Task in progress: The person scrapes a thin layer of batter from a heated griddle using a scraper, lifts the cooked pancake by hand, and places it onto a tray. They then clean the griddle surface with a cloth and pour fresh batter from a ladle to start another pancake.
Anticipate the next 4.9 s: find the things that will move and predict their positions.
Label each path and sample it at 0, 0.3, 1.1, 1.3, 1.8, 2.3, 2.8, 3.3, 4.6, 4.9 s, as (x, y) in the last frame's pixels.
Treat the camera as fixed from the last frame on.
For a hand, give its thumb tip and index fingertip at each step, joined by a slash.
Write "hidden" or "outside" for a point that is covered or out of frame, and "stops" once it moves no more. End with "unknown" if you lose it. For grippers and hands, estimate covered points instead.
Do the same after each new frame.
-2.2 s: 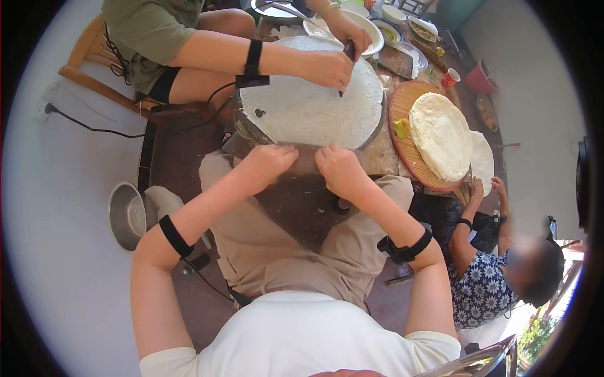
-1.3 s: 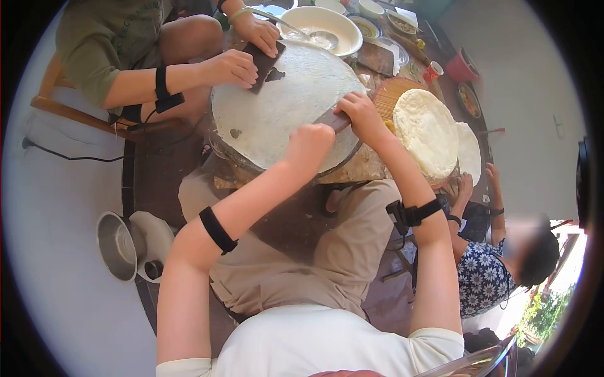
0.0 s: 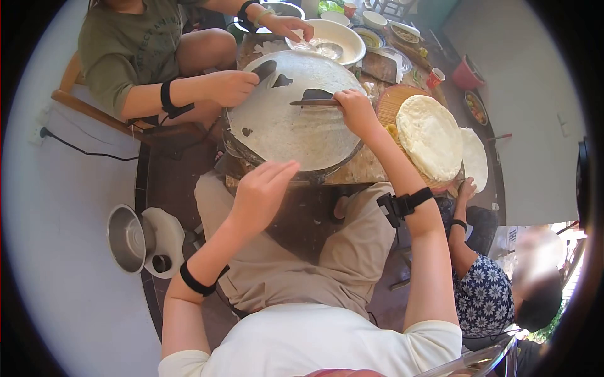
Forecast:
dark brown curved batter scraper: (319, 102) (326, 77) (321, 100) (322, 91) (316, 89) (313, 86) (324, 57) (305, 73) (369, 163) (364, 164)
left hand: (284, 180)/(294, 165) (259, 212)/(266, 199) (264, 222)/(269, 213) (261, 224)/(267, 216) (263, 217)/(269, 209) (267, 216)/(273, 208) (260, 223)/(264, 215) (255, 226)/(261, 219) (262, 203)/(256, 198) (247, 187)/(257, 189)
right hand: (344, 105)/(340, 103) (352, 86)/(349, 83) (347, 103)/(345, 96) (346, 99)/(344, 87) (341, 94)/(338, 85) (339, 90)/(336, 85) (339, 69)/(342, 58) (332, 66)/(325, 65) (370, 168)/(383, 159) (370, 173)/(381, 162)

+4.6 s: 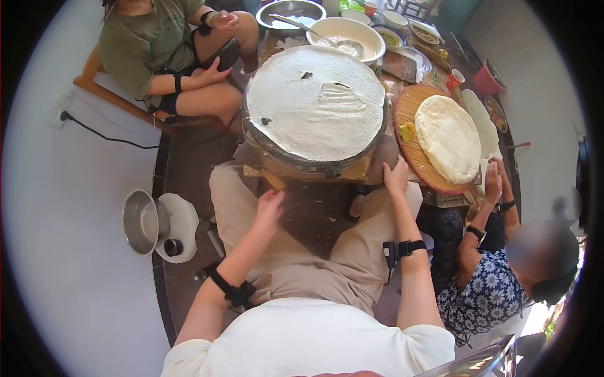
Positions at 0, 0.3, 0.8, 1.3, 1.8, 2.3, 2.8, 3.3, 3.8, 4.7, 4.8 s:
metal spatula with wooden handle: (259, 166) (257, 167) (266, 191) (319, 186) (403, 111) (273, 185) (268, 166) stops
thin white pancake with small tears: (315, 103) (315, 103) (315, 103) (315, 103) (315, 103) (315, 103) (315, 101) (313, 95) (295, 78) (317, 99) (320, 95)
left hand: (278, 191)/(273, 187) (264, 176)/(274, 179) (262, 235)/(266, 230) (301, 222)/(305, 217) (300, 226)/(306, 217) (288, 208)/(297, 205) (281, 175)/(284, 174) (279, 188)/(275, 184) (251, 199)/(251, 186) (258, 204)/(260, 194) (260, 204)/(262, 195)
right hand: (385, 165)/(399, 156) (385, 168)/(396, 157) (258, 228)/(249, 230) (307, 207)/(294, 212) (408, 122)/(398, 129) (295, 218)/(296, 197) (338, 165)/(339, 158) (338, 145)/(337, 141) (330, 77)/(329, 78) (319, 151)/(317, 146) (316, 122)/(315, 116)

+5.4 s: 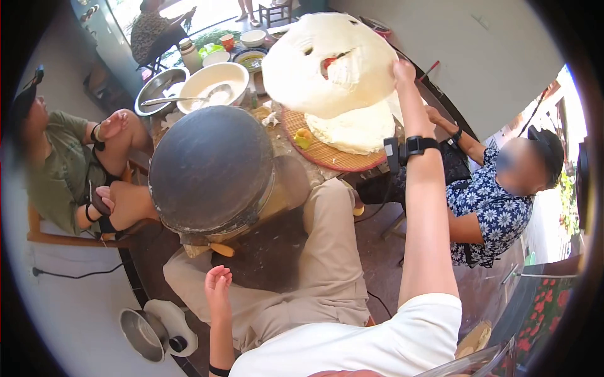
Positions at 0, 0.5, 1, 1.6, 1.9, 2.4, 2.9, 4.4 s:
metal spatula with wooden handle: (203, 244) (203, 244) (203, 244) (203, 249) (223, 206) (175, 196) (163, 183) (154, 168)
thin white pancake with small tears: (329, 64) (350, 117) (348, 118) (336, 117) stops
left hand: (223, 276)/(222, 268) (244, 264)/(243, 257) (228, 246)/(232, 245) (235, 274)/(229, 266) (247, 294)/(246, 279) (213, 294)/(211, 281) (199, 290)/(196, 278) (195, 288)/(192, 278)
right hand: (392, 60)/(390, 62) (392, 139)/(392, 140) (380, 147)/(392, 139) (220, 279)/(208, 262) (236, 232)/(220, 220) (162, 217)/(158, 213) (147, 198)/(147, 193) (136, 182)/(136, 179)

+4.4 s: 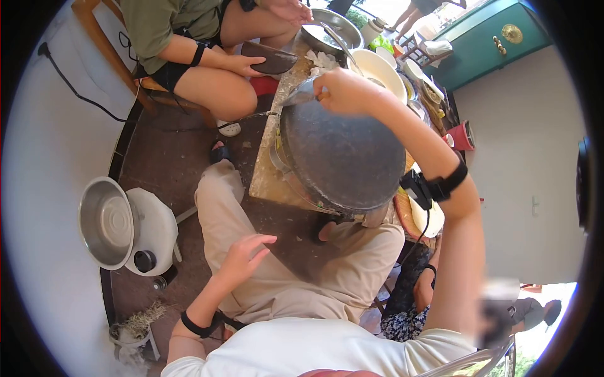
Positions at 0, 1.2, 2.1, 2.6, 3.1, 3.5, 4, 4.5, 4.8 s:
metal spatula with wooden handle: (304, 93) (321, 100) (379, 165) (416, 179) (408, 130) (399, 221) (364, 84) (378, 127) (389, 173)
left hand: (268, 252)/(273, 240) (302, 278)/(312, 267) (331, 287)/(342, 279) (319, 285)/(330, 278) (335, 284)/(345, 276) (343, 285)/(350, 278) (363, 296)/(369, 294) (364, 296)/(370, 292) (364, 301)/(370, 299)
right hand: (326, 103)/(320, 96) (349, 121)/(350, 116) (408, 203)/(410, 193) (440, 197)/(438, 195) (427, 147)/(426, 146) (437, 227)/(437, 221) (374, 97)/(379, 94) (422, 214)/(421, 197) (458, 174)/(457, 161)

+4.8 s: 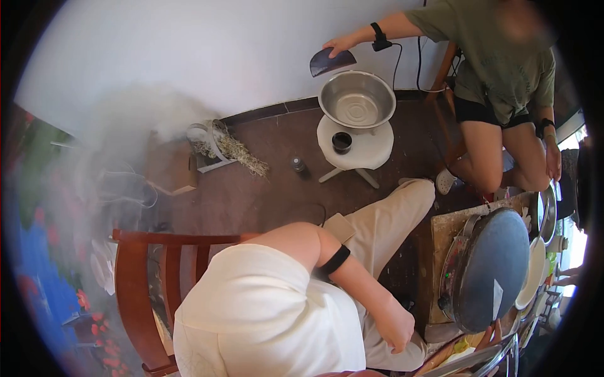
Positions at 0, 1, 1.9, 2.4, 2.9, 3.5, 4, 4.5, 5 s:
metal spatula with wooden handle: (497, 303) (463, 315) (470, 322) (455, 241) (436, 223) (437, 247) (434, 257) (434, 267) (427, 257)
partly eaten yellow-green fruit: (461, 348) (461, 348) (461, 348) (461, 348) (455, 343) (473, 372) outside outside outside
left hand: (389, 348)/(390, 353) (393, 345)/(396, 349) (396, 355)/(417, 351) (436, 283)/(438, 286) (432, 274)/(434, 275) (434, 295)/(434, 294) (430, 304)/(430, 303) (427, 311)/(427, 310) (425, 306)/(425, 307)
right hand: (521, 339)/(526, 335) (472, 321)/(479, 312) (441, 357)/(470, 355) (461, 350)/(465, 349) (459, 343)/(457, 345) outside/(483, 366) outside unknown

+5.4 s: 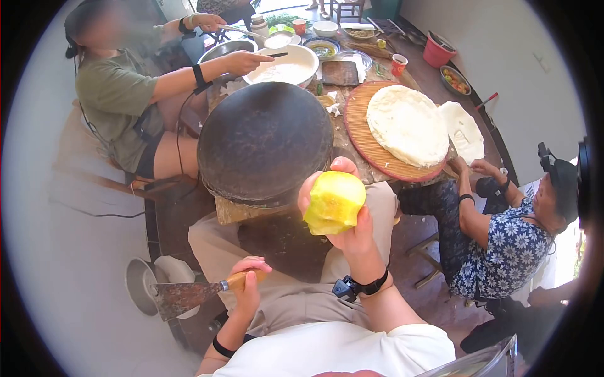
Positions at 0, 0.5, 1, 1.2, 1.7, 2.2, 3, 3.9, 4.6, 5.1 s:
metal spatula with wooden handle: (192, 296) (191, 297) (188, 298) (190, 301) (190, 316) (197, 311) (225, 286) (238, 273) (202, 258) (210, 252)
partly eaten yellow-green fruit: (334, 202) (346, 270) (341, 356) (343, 358) (394, 168) (370, 146) stops
left hand: (254, 271)/(260, 265) (255, 270)/(262, 264) (256, 271)/(264, 266) (257, 275)/(265, 269) (247, 289)/(254, 280) (255, 286)/(262, 281) (284, 294)/(291, 290) (285, 335)/(292, 327) (277, 309)/(290, 301) (285, 311)/(297, 301)
right hand: (367, 211)/(331, 161) (368, 294)/(341, 217) (374, 371)/(353, 355) (379, 370)/(361, 352) (408, 175)/(409, 148) (370, 140)/(376, 139) (375, 165)/(388, 150) (373, 178)/(378, 171) (374, 200)/(387, 189) (379, 204)/(386, 201)

